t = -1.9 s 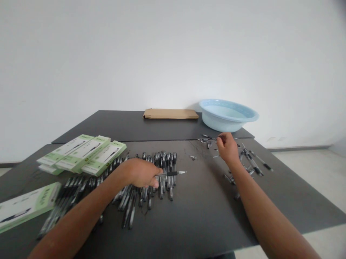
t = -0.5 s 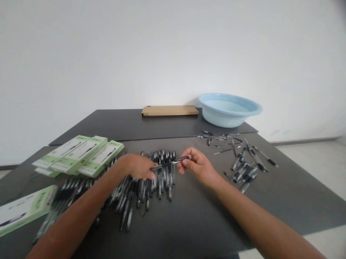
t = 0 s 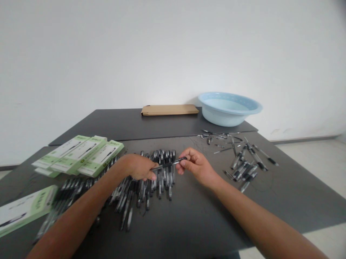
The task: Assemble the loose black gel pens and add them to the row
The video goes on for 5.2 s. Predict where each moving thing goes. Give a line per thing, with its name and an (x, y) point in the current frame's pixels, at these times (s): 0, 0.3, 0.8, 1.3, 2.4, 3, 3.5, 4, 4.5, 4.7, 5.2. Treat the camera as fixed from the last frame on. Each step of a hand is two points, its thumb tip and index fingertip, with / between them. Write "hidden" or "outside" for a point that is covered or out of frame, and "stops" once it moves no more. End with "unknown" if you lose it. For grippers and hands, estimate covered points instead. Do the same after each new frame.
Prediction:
black pen cap with clip: (181, 159) (179, 160) (178, 162) (178, 164) (177, 166) (177, 167) (178, 167) (179, 167) (181, 166) (183, 165) (184, 155)
left hand: (154, 178)/(155, 174) (154, 179)/(156, 173) (154, 180)/(157, 172) (154, 182)/(158, 172) (153, 182)/(157, 172) (152, 183)/(157, 174) (150, 181)/(157, 168) (149, 181)/(157, 167) (155, 179)/(161, 166) (157, 180)/(162, 163) (163, 180)/(165, 160)
right hand: (181, 162)/(181, 159) (179, 164)/(179, 161) (178, 166)/(177, 164) (178, 168)/(177, 166) (177, 169)/(177, 169) (177, 170)/(177, 169) (177, 170)/(177, 169) (177, 172)/(178, 172) (180, 170)/(180, 165) (182, 171)/(180, 164) (185, 154)/(181, 156)

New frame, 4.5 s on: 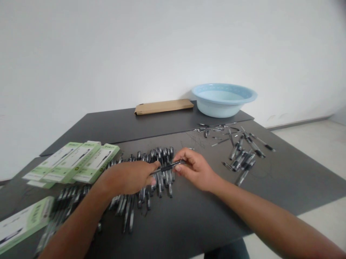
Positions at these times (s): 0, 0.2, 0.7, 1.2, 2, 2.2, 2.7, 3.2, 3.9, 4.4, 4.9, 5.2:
black gel pen: (167, 168) (168, 167) (169, 161) (176, 157) hidden hidden hidden hidden hidden hidden hidden hidden
black pen cap with clip: (178, 163) (179, 163) (180, 153) (183, 147) hidden hidden hidden hidden hidden hidden hidden hidden
left hand: (152, 180)/(158, 165) (154, 180)/(159, 162) (160, 180)/(161, 158) (159, 179)/(157, 157) (156, 182)/(154, 164) (156, 183)/(155, 168) (156, 184)/(157, 168) (155, 182)/(156, 163) (154, 182)/(155, 167) (155, 184)/(156, 170) (155, 185)/(155, 173) (156, 185)/(155, 174)
right hand: (175, 168)/(176, 163) (178, 170)/(175, 162) (180, 152)/(177, 154) (186, 140)/(185, 147) (152, 152)/(156, 145) (151, 152)/(156, 144) (156, 153)/(157, 150) (199, 135)/(199, 135) unknown

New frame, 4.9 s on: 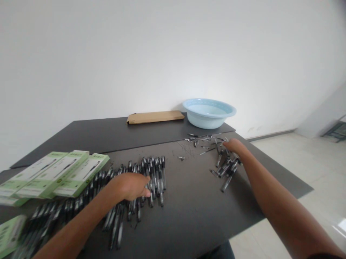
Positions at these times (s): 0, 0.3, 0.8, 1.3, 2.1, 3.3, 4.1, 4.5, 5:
clear pen barrel with black grip: (220, 146) (219, 143) (200, 143) (195, 147) (170, 164) (158, 175) (154, 174) (153, 176) (154, 179)
thin black ink refill: (209, 150) (209, 150) (209, 150) (209, 150) (209, 150) (209, 150) (209, 150) (205, 151) (199, 150)
left hand: (148, 193)/(148, 182) (148, 193)/(148, 183) (148, 194)/(147, 185) (148, 193)/(148, 186) (149, 190)/(151, 178) (157, 188)/(159, 172) (150, 185)/(153, 165) (147, 188)/(152, 167) (146, 191)/(153, 171)
right hand: (224, 143)/(226, 146) (218, 139)/(219, 145) (200, 141)/(201, 145) (194, 141)/(196, 144) (171, 160)/(173, 161) (166, 174)/(164, 171) (211, 148)/(209, 149) (208, 152)/(205, 151) (201, 149)/(199, 148)

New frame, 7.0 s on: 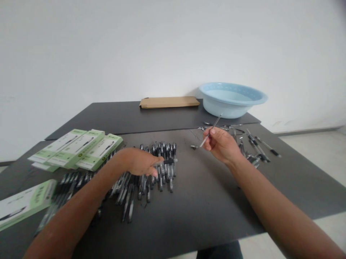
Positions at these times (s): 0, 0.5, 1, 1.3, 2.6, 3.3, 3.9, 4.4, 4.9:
clear pen barrel with black grip: hidden (162, 163) (162, 163) (162, 163) (160, 161) (157, 158) stops
thin black ink refill: (211, 131) (198, 143) (195, 147) (198, 146) (194, 152) (187, 149) stops
right hand: (211, 131)/(206, 134) (195, 146)/(191, 148) (193, 149)/(189, 149) (194, 150)/(191, 150) (183, 161)/(180, 152) (197, 142)/(196, 143) (249, 136)/(248, 137) (240, 138)/(238, 138) (245, 127)/(244, 127)

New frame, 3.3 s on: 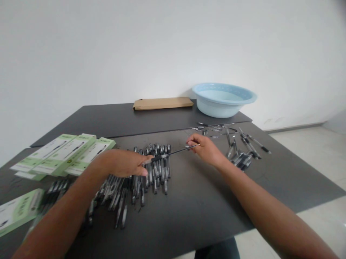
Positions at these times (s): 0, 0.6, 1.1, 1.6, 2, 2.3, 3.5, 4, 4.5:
left hand: (146, 172)/(151, 157) (145, 173)/(151, 157) (144, 173)/(150, 157) (144, 174)/(151, 158) (145, 174)/(151, 159) (145, 174)/(151, 163) (146, 172)/(145, 174) (146, 173)/(146, 173) (146, 173)/(148, 170)
right hand: (190, 143)/(189, 144) (241, 135)/(240, 136) (233, 137)/(231, 137) (236, 126)/(236, 126) (234, 124)/(233, 124) (229, 127)/(225, 123) (196, 150)/(196, 147) (194, 153)/(193, 147) (194, 153)/(194, 152)

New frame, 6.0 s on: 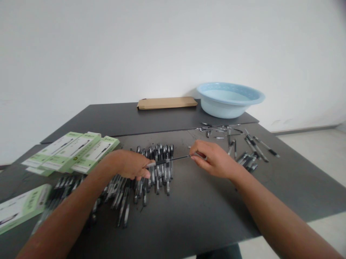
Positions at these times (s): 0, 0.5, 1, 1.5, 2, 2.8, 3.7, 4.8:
thin black ink refill: (176, 158) (174, 160) (174, 160) (172, 161) (170, 162) (168, 164) (166, 167) (161, 166)
left hand: (149, 175)/(149, 175) (148, 176)/(152, 170) (149, 176)/(149, 176) (149, 177)/(150, 175) (149, 177)/(151, 174) (149, 178)/(154, 172) (151, 180)/(154, 174) (149, 179)/(155, 170)
right hand: (194, 159)/(191, 158) (200, 154)/(199, 149) (193, 159)/(192, 159) (192, 161)/(191, 157) (195, 156)/(195, 152) (189, 163)/(188, 160) (183, 169)/(181, 167) (186, 155)/(185, 151)

